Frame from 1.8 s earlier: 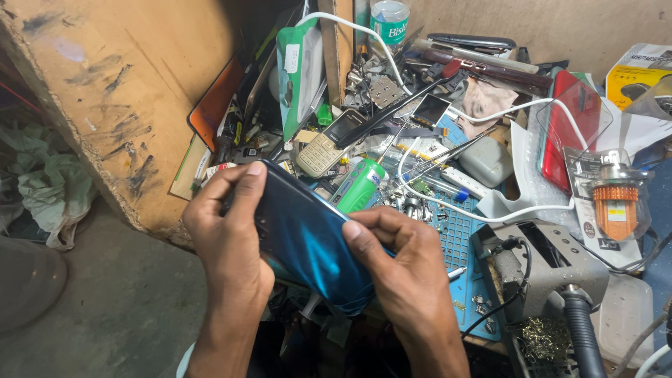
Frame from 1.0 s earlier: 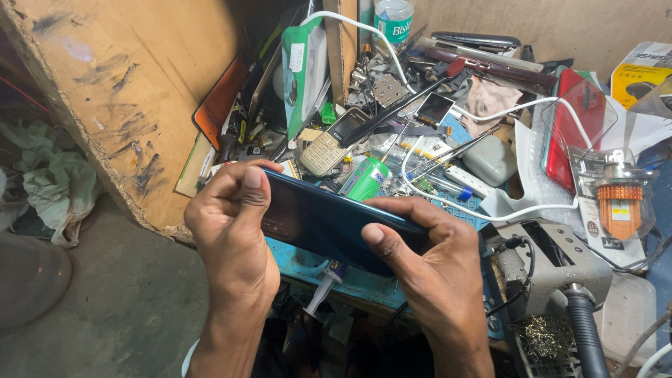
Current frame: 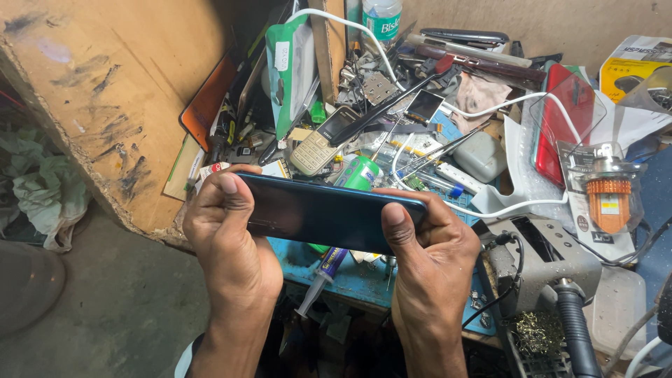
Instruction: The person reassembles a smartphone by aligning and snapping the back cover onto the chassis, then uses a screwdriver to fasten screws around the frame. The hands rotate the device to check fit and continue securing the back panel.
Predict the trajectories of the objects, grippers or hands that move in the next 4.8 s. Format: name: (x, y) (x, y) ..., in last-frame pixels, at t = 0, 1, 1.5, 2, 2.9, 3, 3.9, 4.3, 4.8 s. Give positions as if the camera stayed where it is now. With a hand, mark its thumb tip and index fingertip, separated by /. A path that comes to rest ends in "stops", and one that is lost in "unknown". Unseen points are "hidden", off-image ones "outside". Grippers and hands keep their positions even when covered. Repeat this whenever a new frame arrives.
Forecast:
blue smartphone: (328, 214) (350, 198) (358, 195) (360, 189) (360, 181) (357, 180) (342, 181) (347, 183) (352, 181)
left hand: (234, 173)/(250, 178) (253, 170)/(282, 176) (252, 172)/(271, 192) (281, 180)/(287, 132) (274, 179)/(276, 138) (272, 180)/(270, 139) (255, 182)/(254, 159) (259, 176)/(259, 151) (299, 196)/(273, 152)
right hand: (387, 210)/(382, 197) (422, 193)/(441, 156) (427, 198)/(449, 165) (427, 194)/(448, 158) (427, 198)/(428, 172) (425, 195)/(426, 171) (400, 201)/(440, 159) (392, 204)/(412, 171) (401, 204)/(422, 174)

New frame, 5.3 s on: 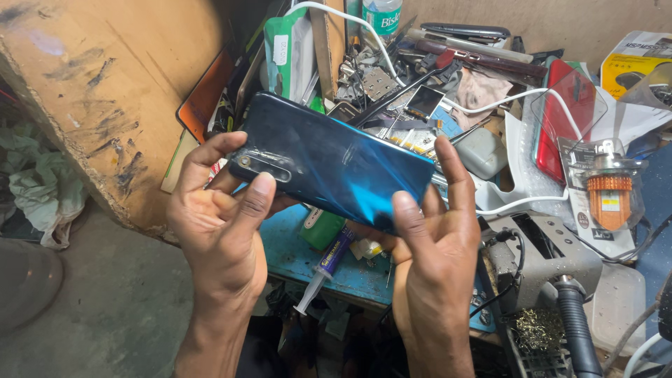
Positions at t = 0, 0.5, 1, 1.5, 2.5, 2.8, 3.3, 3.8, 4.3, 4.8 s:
blue smartphone: (332, 163) (337, 162) (323, 155) (320, 156) (339, 161) (346, 162) (339, 189) (337, 200) (331, 204) (315, 207)
left hand: (272, 175)/(242, 132) (280, 177)/(247, 135) (259, 172)/(230, 135) (258, 174)/(227, 137) (268, 182)/(237, 145) (212, 163)/(214, 151) (337, 205)/(308, 156) (337, 201)/(337, 179) (311, 209)/(327, 186) (352, 214)/(356, 183)
right hand: (394, 195)/(443, 136) (360, 207)/(423, 148) (384, 193)/(375, 164) (390, 191)/(371, 163) (409, 191)/(385, 181) (416, 190)/(396, 183) (387, 208)/(383, 192) (367, 218)/(364, 200) (351, 229)/(363, 181) (371, 217)/(382, 206)

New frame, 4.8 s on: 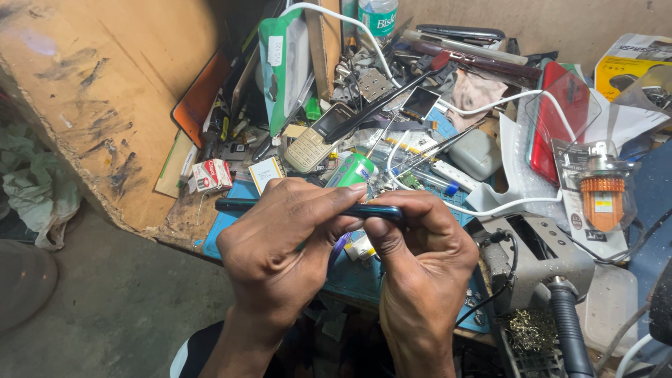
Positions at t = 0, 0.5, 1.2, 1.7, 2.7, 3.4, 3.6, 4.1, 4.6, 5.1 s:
blue smartphone: (313, 209) (338, 206) (320, 204) (326, 215) (347, 213) (352, 220) (350, 219) (334, 234) (345, 234) (348, 234)
left hand: (350, 216)/(353, 185) (343, 214)/(320, 183) (296, 197)/(264, 185) (347, 218)/(307, 203) (331, 210)/(321, 189) (353, 211)/(337, 178) (301, 231)/(318, 160) (252, 162)/(262, 156) (283, 176)/(253, 160) (246, 164)/(274, 154)
right hand: (368, 219)/(380, 208) (403, 215)/(414, 200) (393, 207)/(407, 173) (342, 223)/(356, 201) (361, 219)/(378, 207) (352, 228)/(371, 213) (367, 226)/(389, 212) (364, 220)/(369, 208) (372, 211)/(372, 204) (374, 208)/(374, 204)

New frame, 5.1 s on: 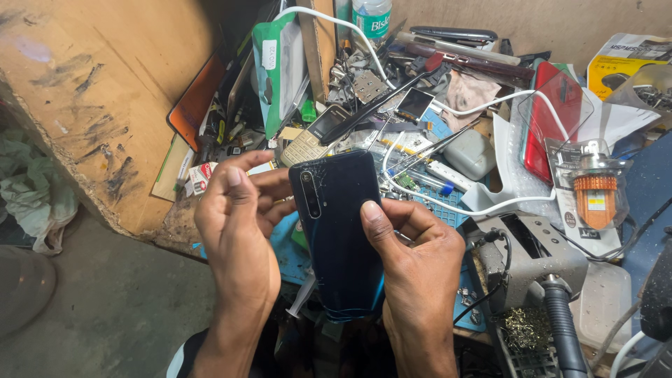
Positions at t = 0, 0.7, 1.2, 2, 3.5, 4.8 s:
blue smartphone: (341, 233) (336, 258) (337, 265) (349, 275) (356, 270) (343, 265)
left hand: (239, 165)/(267, 155) (323, 191)/(321, 183) (335, 196)/(332, 189) (337, 198)/(357, 186) (346, 195)/(351, 212) (332, 192)/(328, 176)
right hand: (366, 208)/(366, 204) (353, 209)/(346, 202) (359, 212)/(362, 218) (379, 200)/(374, 221) (361, 210)/(367, 199) (329, 236)/(330, 213)

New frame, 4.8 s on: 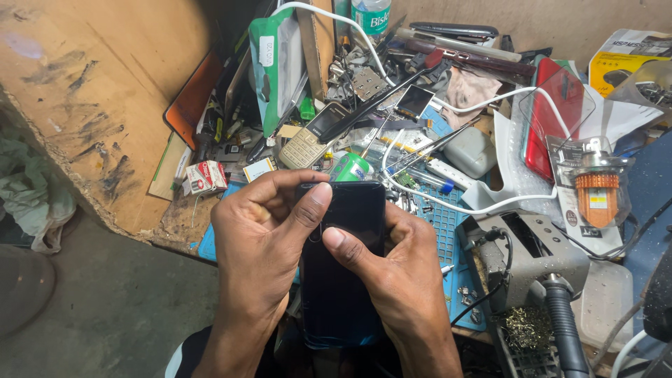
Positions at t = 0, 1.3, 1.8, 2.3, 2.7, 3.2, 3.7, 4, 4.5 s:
blue smartphone: (341, 265) (352, 272) (357, 278) (348, 273) (340, 262) (330, 261) (322, 235) (321, 230) (325, 212)
left hand: (329, 191)/(326, 174) (334, 201)/(332, 190) (299, 182)/(332, 185) (335, 202)/(334, 198) (312, 192)/(322, 186) (322, 198)/(327, 207) (255, 163)/(293, 183) (286, 175)/(290, 185) (254, 164)/(277, 162)
right hand: (326, 235)/(328, 212) (381, 210)/(361, 208) (387, 203)/(372, 215) (367, 207)/(342, 202) (352, 220)/(349, 223) (338, 236)/(339, 228) (359, 220)/(360, 219) (359, 218)/(361, 209) (389, 206)/(392, 193)

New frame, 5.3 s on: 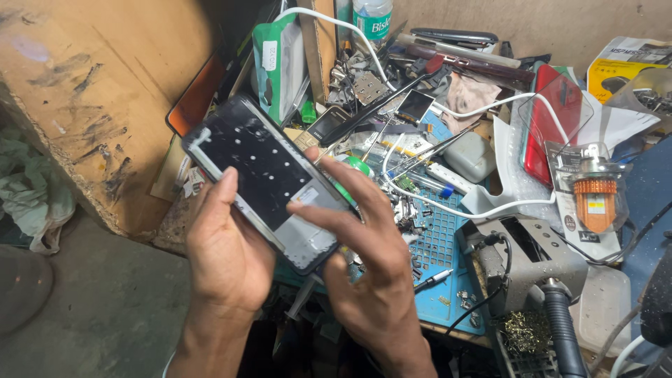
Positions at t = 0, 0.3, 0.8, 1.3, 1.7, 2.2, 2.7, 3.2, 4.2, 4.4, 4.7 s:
blue smartphone: (267, 184) (271, 185) (283, 177) (252, 180) (220, 179) (216, 185) (258, 198) (286, 209) (294, 217) (270, 219) (261, 213)
dark grey precision screwdriver: hidden hidden hidden hidden hidden (383, 234) (387, 224) (379, 221) (395, 190) (417, 184) (373, 213)
left hand: (223, 169)/(248, 144) (232, 170)/(259, 138) (234, 162)/(293, 135) (179, 169)/(257, 117) (151, 167)/(222, 117) (148, 167)/(221, 120) (195, 170)/(289, 156) (233, 177)/(316, 166) (242, 184)/(319, 186) (211, 187)/(299, 182) (201, 184)/(290, 186)
right hand: (341, 261)/(300, 214) (351, 214)/(336, 198) (348, 226)/(347, 211) (332, 223)/(329, 197) (357, 212)/(349, 221) (391, 211)/(388, 193) (382, 243)/(393, 205) (379, 237)/(393, 201) (388, 200)/(405, 160) (402, 198)/(418, 166) (355, 221)/(378, 209)

